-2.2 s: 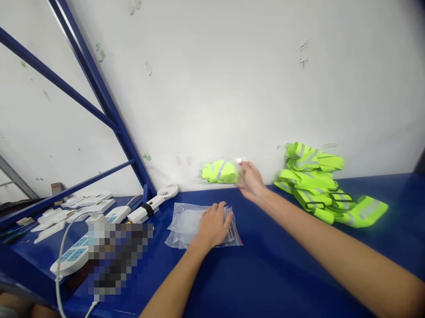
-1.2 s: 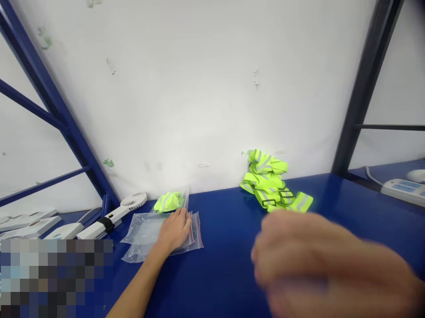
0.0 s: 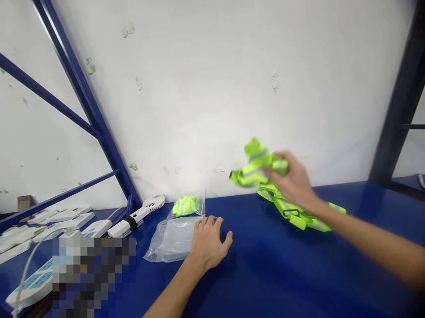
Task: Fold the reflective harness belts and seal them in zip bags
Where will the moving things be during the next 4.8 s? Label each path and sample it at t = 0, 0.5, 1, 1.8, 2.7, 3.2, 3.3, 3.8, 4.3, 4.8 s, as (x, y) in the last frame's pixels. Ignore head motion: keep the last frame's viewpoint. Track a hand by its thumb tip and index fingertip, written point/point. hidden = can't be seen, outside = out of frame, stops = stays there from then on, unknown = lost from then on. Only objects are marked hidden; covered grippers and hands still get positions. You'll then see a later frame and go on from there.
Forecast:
neon yellow reflective harness belt: (258, 168) (256, 238) (260, 254) (255, 234) (262, 254) (262, 247) (263, 248) (270, 256) (272, 257) (264, 258)
left hand: (230, 232)/(226, 225) (223, 228)/(228, 223) (233, 239)/(236, 227) (240, 206)/(241, 194) (233, 205)/(240, 220) (243, 215)/(240, 213) (244, 219)/(232, 203) (254, 222)/(254, 218) (265, 247)/(265, 231) (233, 212)/(247, 207)
right hand: (265, 173)/(267, 164) (268, 219)/(267, 238) (273, 248)/(247, 216) (268, 215)/(258, 195) (273, 221)/(260, 196) (271, 200)/(266, 206) (271, 201)/(265, 207) (275, 206)/(260, 214) (287, 215)/(272, 213) (264, 221)/(252, 212)

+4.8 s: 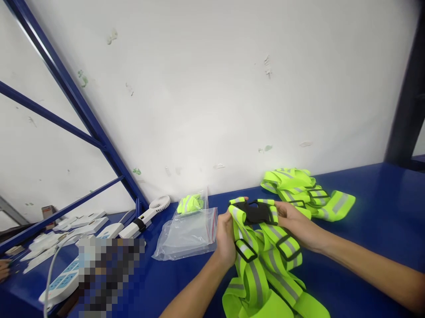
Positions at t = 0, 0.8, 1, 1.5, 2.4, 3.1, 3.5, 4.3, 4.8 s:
neon yellow reflective harness belt: (264, 254) (265, 260) (264, 260) (265, 257) (279, 262) (259, 249) (262, 238) (263, 234) (264, 215)
left hand: (230, 209)/(246, 202) (249, 218)/(247, 209) (247, 219)/(242, 205) (246, 210)/(247, 203) (251, 214)/(244, 200) (256, 226)/(247, 207) (245, 208)/(248, 200) (255, 221)/(247, 207) (245, 210)/(240, 199)
right hand: (262, 217)/(251, 207) (266, 218)/(258, 209) (262, 217)/(253, 207) (269, 219)/(265, 218) (267, 215)/(267, 208) (264, 225)/(254, 203) (268, 212)/(265, 201) (268, 222)/(255, 198) (267, 208)/(267, 189)

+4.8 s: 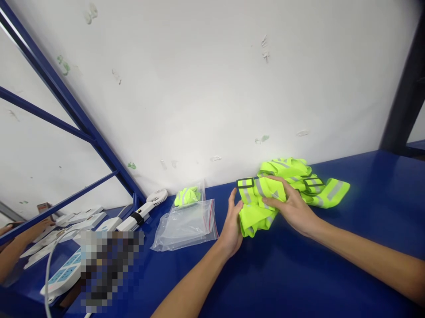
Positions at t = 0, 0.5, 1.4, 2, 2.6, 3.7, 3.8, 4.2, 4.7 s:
neon yellow reflective harness belt: (259, 204) (261, 202) (255, 217) (258, 222) (256, 210) stops
clear zip bag with red seal line: (185, 224) (185, 224) (185, 224) (185, 224) (185, 224) (199, 218) (203, 218) (208, 221) (208, 218)
left hand: (240, 200)/(236, 189) (269, 227)/(237, 185) (245, 208)/(248, 199) (247, 213)/(251, 210) (230, 207)/(232, 189) (222, 205)/(223, 196) (228, 207)/(229, 196) (225, 208)/(230, 196) (241, 215)/(234, 194)
right hand: (262, 197)/(263, 179) (264, 201)/(263, 183) (256, 232)/(246, 190) (267, 234)/(247, 214) (260, 216)/(257, 203) (256, 207)/(254, 196) (253, 209)/(251, 198) (255, 212)/(253, 196) (255, 210)/(254, 202)

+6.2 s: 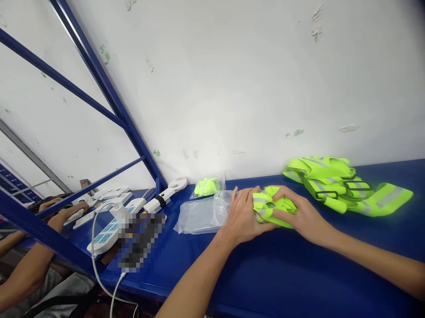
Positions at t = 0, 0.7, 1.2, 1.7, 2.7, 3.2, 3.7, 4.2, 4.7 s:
neon yellow reflective harness belt: (272, 207) (275, 206) (274, 204) (276, 207) (280, 206) (280, 208) (280, 203) (276, 208) (278, 210)
clear zip bag with red seal line: (229, 208) (232, 206) (230, 203) (232, 204) (241, 205) (244, 205) (246, 203) (247, 206) (256, 209)
left hand: (279, 225)/(263, 190) (279, 225)/(262, 183) (278, 218)/(265, 183) (289, 230)/(267, 183) (285, 224)/(272, 191) (288, 225)/(276, 193) (283, 217)/(270, 189) (278, 216)/(269, 192) (281, 215)/(277, 197)
right hand: (270, 210)/(274, 205) (274, 210)/(266, 204) (272, 204)/(271, 208) (272, 207)/(269, 207) (282, 207)/(276, 208) (282, 209)/(277, 214) (280, 211)/(279, 186) (279, 214)/(276, 202) (274, 212)/(265, 205)

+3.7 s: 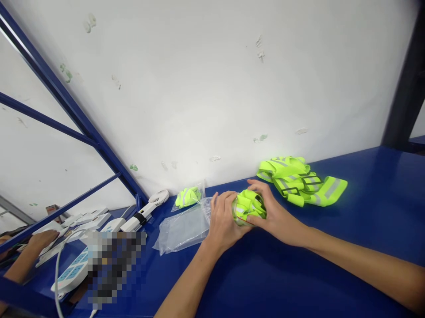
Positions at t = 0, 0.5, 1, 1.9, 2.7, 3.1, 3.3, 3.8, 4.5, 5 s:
neon yellow reflective harness belt: (248, 207) (244, 213) (247, 213) (247, 227) (245, 222) (251, 229) (251, 230) (247, 220) (242, 213) (241, 210)
clear zip bag with red seal line: (216, 212) (217, 214) (225, 216) (233, 213) (238, 214) (242, 217) (243, 218) (239, 217) (243, 215) (243, 210)
left hand: (253, 219)/(239, 194) (248, 219)/(238, 198) (250, 218)/(245, 201) (251, 241)/(252, 217) (254, 237)/(247, 218) (258, 243)/(251, 223) (259, 244)/(254, 225) (255, 234)/(248, 215) (251, 224)/(243, 203) (250, 242)/(239, 197)
right hand: (248, 215)/(246, 191) (247, 218)/(242, 207) (244, 216)/(235, 211) (251, 209)/(241, 207) (250, 204)/(252, 209) (250, 215)/(256, 217) (250, 213)/(259, 217) (256, 207)/(259, 212) (258, 201)/(257, 209) (250, 206)/(247, 204)

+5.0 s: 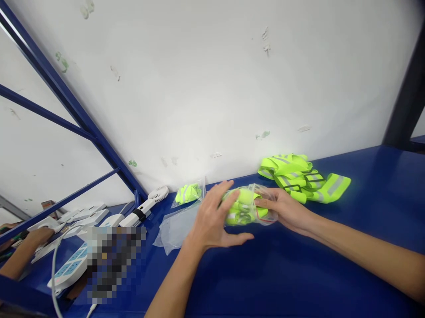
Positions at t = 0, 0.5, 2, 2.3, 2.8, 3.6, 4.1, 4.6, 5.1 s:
neon yellow reflective harness belt: (244, 207) (240, 216) (241, 246) (240, 247) (240, 249) (234, 242) (234, 242) (237, 245) (238, 245)
clear zip bag with red seal line: (246, 206) (243, 215) (245, 243) (244, 245) (244, 245) (238, 236) (237, 237) (240, 240) (241, 241)
left hand: (253, 238)/(242, 192) (244, 239)/(236, 194) (247, 203)/(254, 212) (241, 192)/(247, 194) (244, 201)/(246, 202) (236, 195)/(235, 204) (235, 196)/(236, 203) (240, 197)/(240, 205) (239, 197)/(242, 205)
right hand: (252, 202)/(249, 201) (252, 207)/(261, 220) (258, 194)/(266, 206) (256, 219)/(250, 210) (255, 197)/(254, 202) (254, 212)/(255, 211) (254, 213)/(262, 214) (253, 212)/(257, 219) (254, 212)/(259, 221)

